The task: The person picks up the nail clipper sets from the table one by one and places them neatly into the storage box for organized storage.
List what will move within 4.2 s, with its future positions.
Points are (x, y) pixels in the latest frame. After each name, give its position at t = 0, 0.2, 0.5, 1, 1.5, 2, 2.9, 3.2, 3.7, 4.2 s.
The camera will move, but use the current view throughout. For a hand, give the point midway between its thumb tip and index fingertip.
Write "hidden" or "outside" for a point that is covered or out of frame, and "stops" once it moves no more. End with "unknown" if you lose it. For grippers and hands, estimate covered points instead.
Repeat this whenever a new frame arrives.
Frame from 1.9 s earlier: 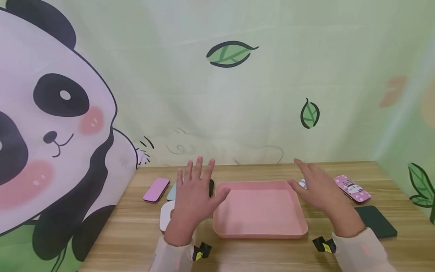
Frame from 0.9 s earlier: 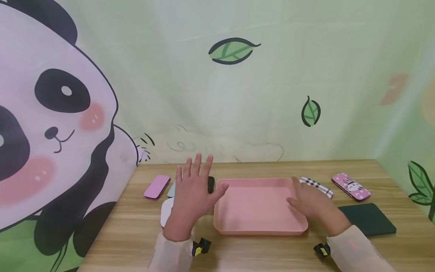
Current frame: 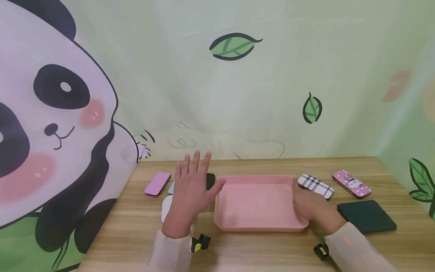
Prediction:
left hand: (214, 163) (215, 163) (216, 164) (218, 165) (214, 167) (203, 171) (194, 183) (194, 190) (192, 196) (189, 201)

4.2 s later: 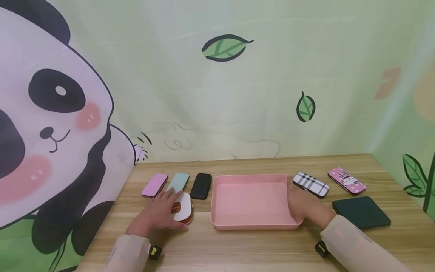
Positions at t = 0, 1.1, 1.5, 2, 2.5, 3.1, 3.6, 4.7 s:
white and brown square nail clipper case: (177, 209) (176, 211) (175, 213) (174, 214) (174, 215) (176, 214) (179, 209) (199, 192)
left hand: (185, 201) (184, 205) (183, 207) (184, 207) (184, 206) (184, 206) (186, 201) (207, 188)

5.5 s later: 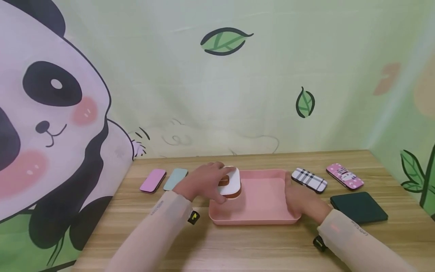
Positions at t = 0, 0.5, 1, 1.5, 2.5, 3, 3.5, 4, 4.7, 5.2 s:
white and brown square nail clipper case: (225, 182) (228, 183) (228, 184) (234, 183) (229, 186) stops
left hand: (228, 179) (231, 181) (231, 182) (235, 182) (233, 181) (233, 182) (233, 184) (232, 186) stops

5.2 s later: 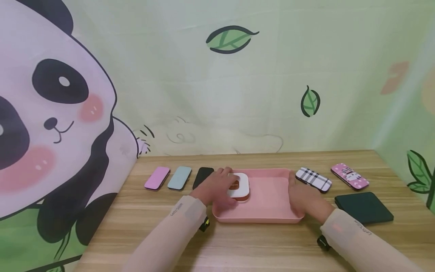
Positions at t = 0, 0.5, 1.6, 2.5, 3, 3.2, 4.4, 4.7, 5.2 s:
left hand: (235, 187) (234, 182) (215, 172) (208, 174) (205, 177) (206, 176) (206, 177) (204, 175) (205, 171)

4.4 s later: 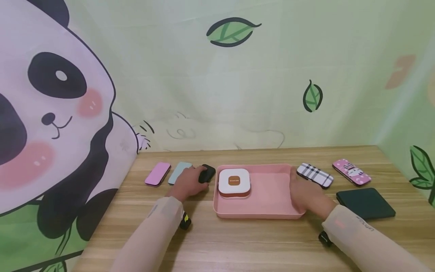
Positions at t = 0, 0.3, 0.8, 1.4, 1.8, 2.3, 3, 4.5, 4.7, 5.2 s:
small black nail clipper case: (204, 175) (203, 173) (205, 170) (218, 168) (228, 169) (241, 171) (246, 176) stops
left hand: (206, 173) (205, 172) (206, 167) (217, 166) (226, 168) (237, 169) (242, 178) (241, 178) (241, 178) (235, 171)

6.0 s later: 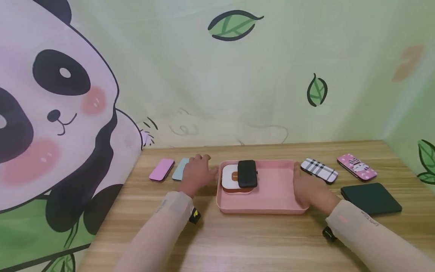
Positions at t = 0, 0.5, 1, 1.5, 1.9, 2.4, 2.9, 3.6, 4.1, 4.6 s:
plain pink nail clipper case: (162, 169) (162, 169) (162, 169) (162, 169) (162, 169) (163, 168) (163, 168) (160, 170) (161, 166) (170, 163)
left hand: (211, 159) (193, 158) (181, 158) (172, 161) (167, 163) (166, 165) (167, 164) (165, 166) (167, 163) (174, 158)

